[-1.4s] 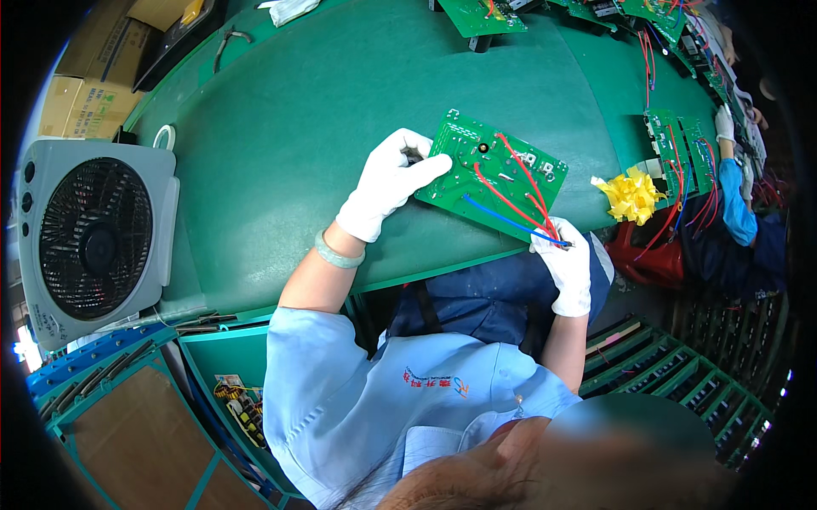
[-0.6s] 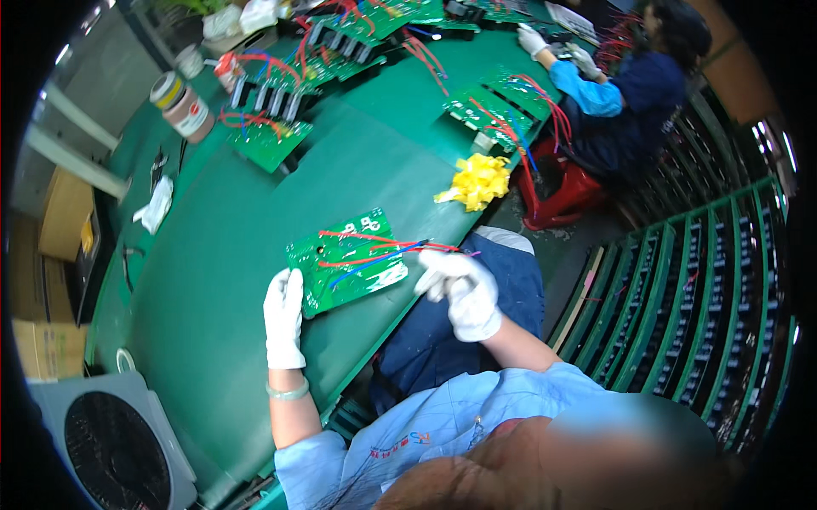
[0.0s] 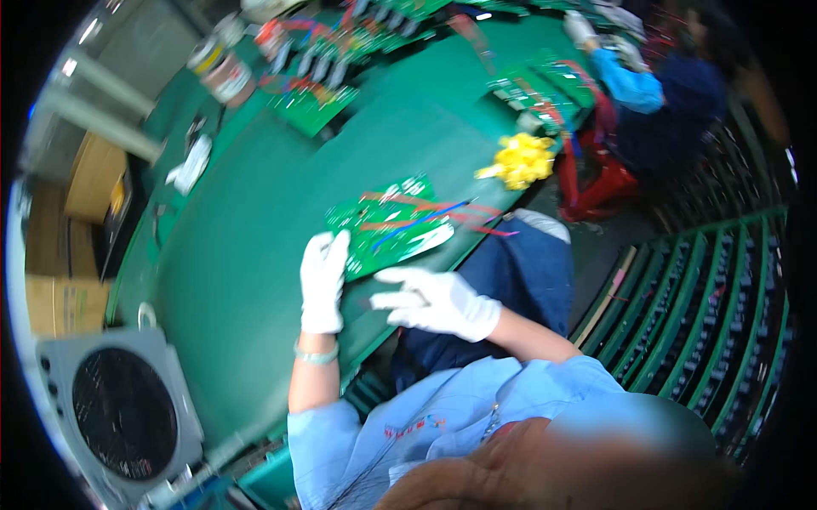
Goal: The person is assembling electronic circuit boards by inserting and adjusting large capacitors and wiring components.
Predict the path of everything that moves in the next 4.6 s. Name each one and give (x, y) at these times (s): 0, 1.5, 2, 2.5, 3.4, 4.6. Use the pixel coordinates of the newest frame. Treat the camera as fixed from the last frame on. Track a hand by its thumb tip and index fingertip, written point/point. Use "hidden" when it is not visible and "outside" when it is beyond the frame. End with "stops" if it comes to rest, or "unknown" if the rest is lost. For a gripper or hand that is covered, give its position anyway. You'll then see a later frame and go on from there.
utility knife with off-white handle: hidden (409, 274) (411, 272) (411, 269) (409, 272) (431, 257)
left hand: (344, 236)/(340, 239) (366, 244)/(354, 243) stops
right hand: (396, 312)/(383, 289) (414, 287)/(409, 275) (419, 283)/(419, 270) (421, 277)/(420, 264) (419, 279)/(418, 266) (434, 273)/(431, 264)

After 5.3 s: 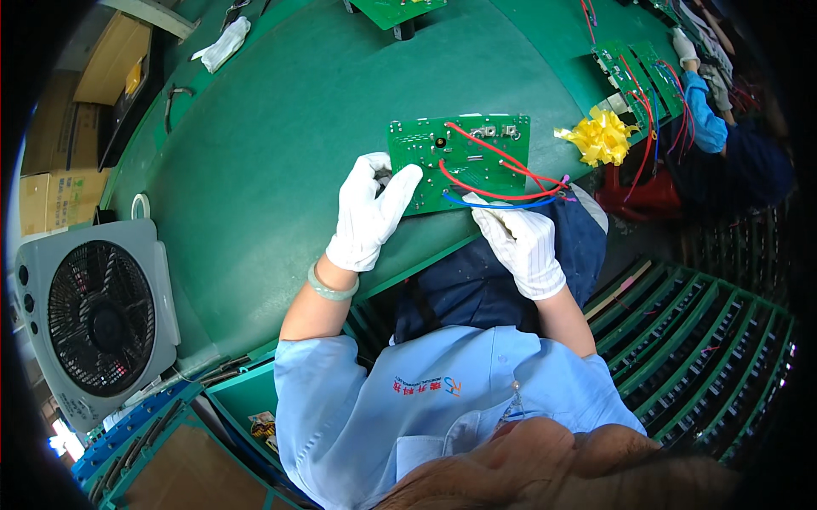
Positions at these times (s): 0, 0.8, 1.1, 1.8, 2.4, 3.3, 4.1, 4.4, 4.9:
green circuit board with red and blue wires: (460, 162) (459, 159) (458, 155) (453, 142) stops
utility knife with off-white handle: (477, 204) (491, 208) (495, 235) (496, 246) (501, 267) (525, 287) (532, 309) (550, 281) (497, 147)
left hand: (415, 174)/(400, 166) (414, 173)/(399, 164) (409, 171)/(396, 159) (386, 148)/(382, 138) (310, 131)/(295, 115) (463, 245)/(467, 195) (468, 257)/(480, 202) (448, 249)/(458, 214) (328, 106)/(347, 101)
right hand: (480, 217)/(483, 206) (487, 227)/(490, 215) (501, 247)/(504, 235) (486, 256)/(495, 239) (496, 271)/(494, 265) (518, 291)/(518, 283) (524, 303)/(530, 289) (552, 272)/(553, 256) (508, 153)/(512, 103)

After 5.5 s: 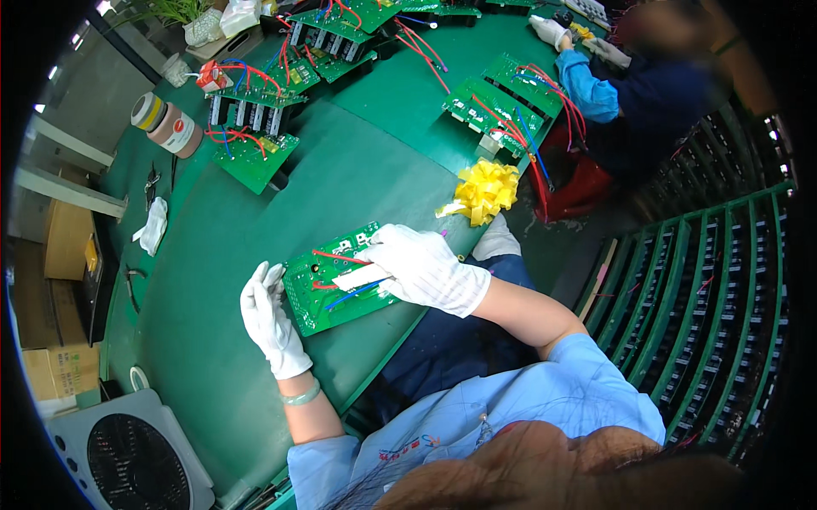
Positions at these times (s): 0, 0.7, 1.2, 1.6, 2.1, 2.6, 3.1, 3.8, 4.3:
green circuit board with red and blue wires: (340, 277) (361, 179) (416, 137) stops
green circuit board with wires and black capacitors: (255, 159) (255, 159) (255, 159) (255, 159) (247, 207) (351, 282) (359, 286) (368, 288) (360, 291)
utility knife with off-white handle: (357, 277) (398, 159) (476, 119) (403, 233) (397, 235) (435, 237) (430, 285) (433, 281) (423, 274)
strip of yellow tape: (268, 145) (268, 145) (268, 145) (268, 145) (255, 193) (359, 262) (377, 269) (393, 271) (393, 269)
left hand: (256, 285)/(261, 267) (259, 279)/(261, 260) (280, 263)/(274, 250) (229, 172)/(231, 173) (239, 225)/(248, 223) (291, 335)/(299, 337) (331, 297)/(315, 256) (345, 300)/(328, 264) (345, 299)/(331, 264)
right hand: (379, 281)/(367, 255) (389, 175)/(410, 168) (459, 140)/(472, 131) (382, 244)/(374, 252) (389, 245)/(372, 252) (413, 244)/(397, 244) (422, 305)/(416, 259) (444, 292)/(442, 268) (429, 281)/(413, 252)

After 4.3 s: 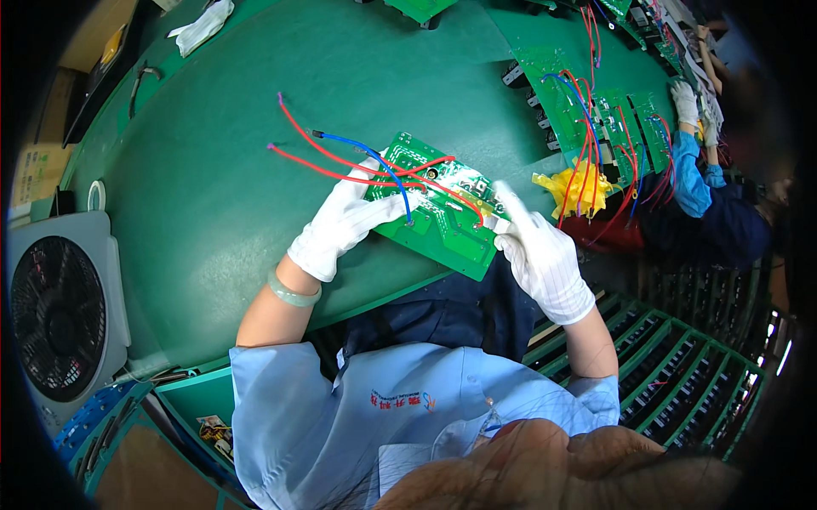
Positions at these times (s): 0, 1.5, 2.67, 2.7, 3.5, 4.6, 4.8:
utility knife with off-white handle: (503, 227) (599, 244) (483, 221) (483, 221) (494, 234) (580, 237) (527, 226)
left hand: (414, 205)/(407, 158) (399, 198)/(392, 153) (388, 189)/(367, 163) (389, 189)/(368, 163) (383, 184)/(370, 161) (342, 176)/(365, 162) (339, 179)/(362, 164)
right hand: (502, 237)/(508, 200) (592, 237)/(614, 211) (481, 232)/(495, 208) (481, 232)/(495, 208) (488, 244)/(507, 218) (574, 237)/(580, 233) (532, 212)/(538, 198)

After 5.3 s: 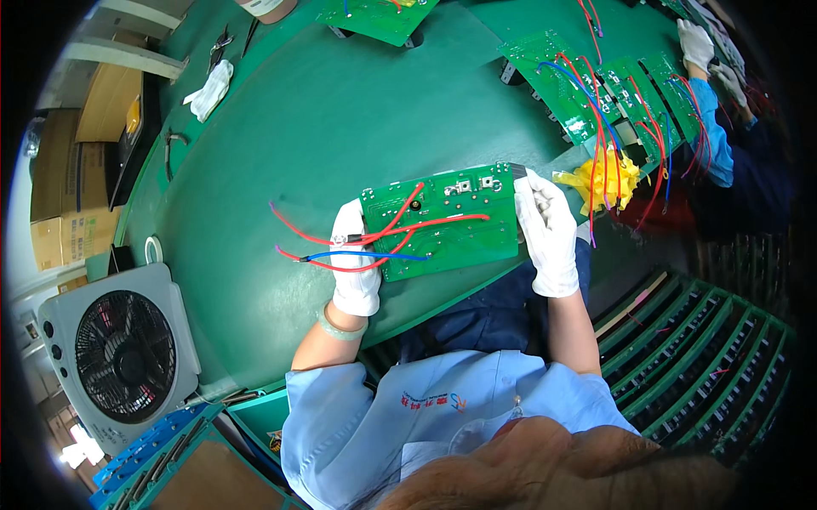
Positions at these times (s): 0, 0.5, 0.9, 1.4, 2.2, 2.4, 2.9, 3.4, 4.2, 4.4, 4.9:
green circuit board with wires and black capacitors: (440, 221) (435, 221) (451, 223) (453, 214) (444, 198) (448, 196) (444, 197) (418, 165) (433, 176) (434, 175) (445, 204)
utility knife with off-white handle: (522, 187) (518, 190) (529, 199) (532, 195) (536, 198) (539, 198) (542, 193) (543, 184) (527, 180) (526, 178) (523, 184)
left hand: (361, 220)/(381, 201) (372, 220)/(368, 200) (378, 219)/(377, 198) (374, 208)/(382, 191) (367, 197)/(368, 175) (367, 192)/(348, 154) (378, 197)/(373, 157) (371, 199)/(373, 196) (384, 204)/(381, 206) (384, 203)/(382, 202) (371, 217)/(379, 199)
right hand: (519, 196)/(523, 176) (514, 199)/(515, 176) (523, 196)/(520, 181) (530, 194)/(530, 176) (528, 195)/(532, 182) (529, 197)/(532, 184) (534, 189)/(532, 171) (538, 176)/(532, 160) (508, 183)/(505, 167) (509, 180)/(507, 167) (518, 180)/(504, 170)

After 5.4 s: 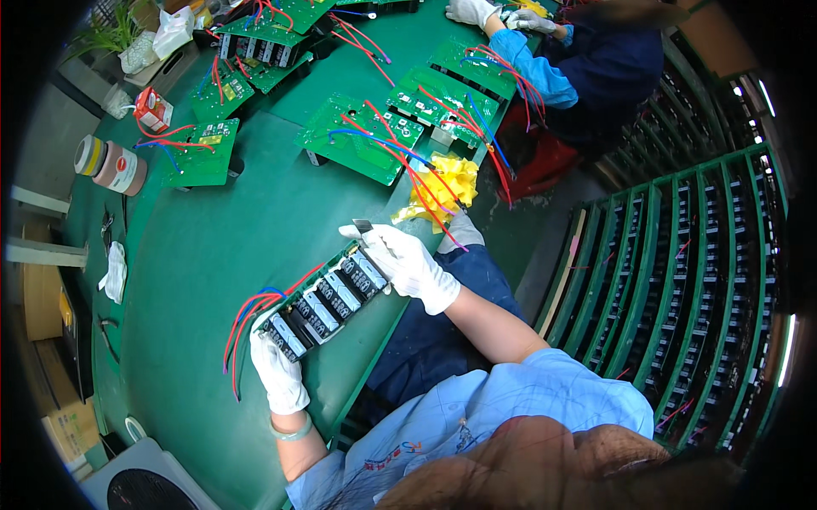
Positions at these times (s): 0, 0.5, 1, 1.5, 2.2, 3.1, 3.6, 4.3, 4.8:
green circuit board with wires and black capacitors: (322, 300) (321, 302) (321, 302) (321, 300) (321, 297) (322, 302) (317, 295) (333, 303) (323, 274)
left hand: (276, 335)/(275, 314) (277, 337)/(275, 316) (280, 338)/(277, 318) (281, 336)/(277, 313) (280, 340)/(278, 317) (277, 333)/(276, 312) (269, 329)/(267, 306) (275, 328)/(281, 306) (287, 317)/(284, 310)

